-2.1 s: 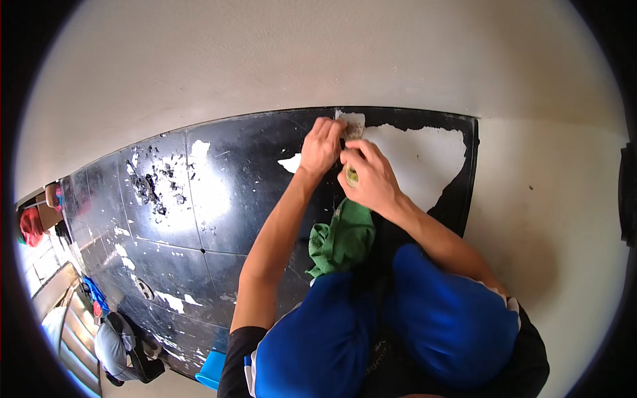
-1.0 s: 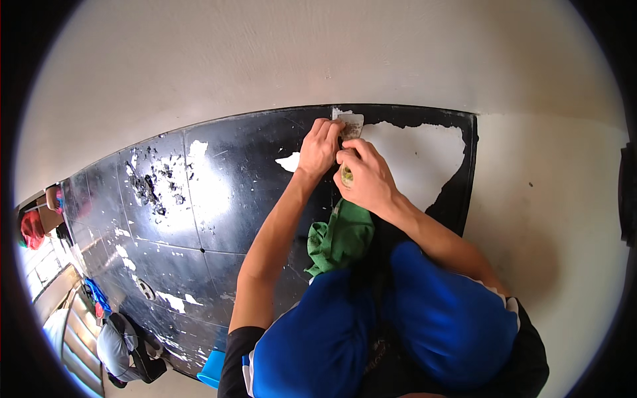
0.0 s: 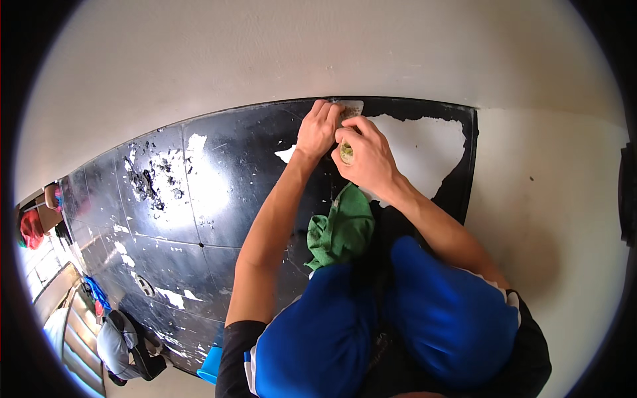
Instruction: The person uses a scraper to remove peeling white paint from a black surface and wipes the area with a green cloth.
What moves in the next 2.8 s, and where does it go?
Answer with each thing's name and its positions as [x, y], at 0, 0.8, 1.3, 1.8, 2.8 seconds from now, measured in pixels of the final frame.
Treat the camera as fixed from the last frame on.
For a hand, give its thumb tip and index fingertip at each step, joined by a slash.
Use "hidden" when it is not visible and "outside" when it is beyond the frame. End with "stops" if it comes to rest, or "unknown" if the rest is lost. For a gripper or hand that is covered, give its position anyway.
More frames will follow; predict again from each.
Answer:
metal paint scraper with yellowish handle: [347, 129] [353, 138] [379, 155] [370, 134] [333, 150]
left hand: [343, 126]/[343, 110] [345, 130]/[346, 115] [345, 167]/[347, 154] [330, 260]/[324, 240] [329, 259]/[323, 238]
right hand: [339, 153]/[342, 142] [343, 162]/[346, 151] [380, 189]/[374, 168] [374, 151]/[370, 133] [345, 168]/[338, 142]

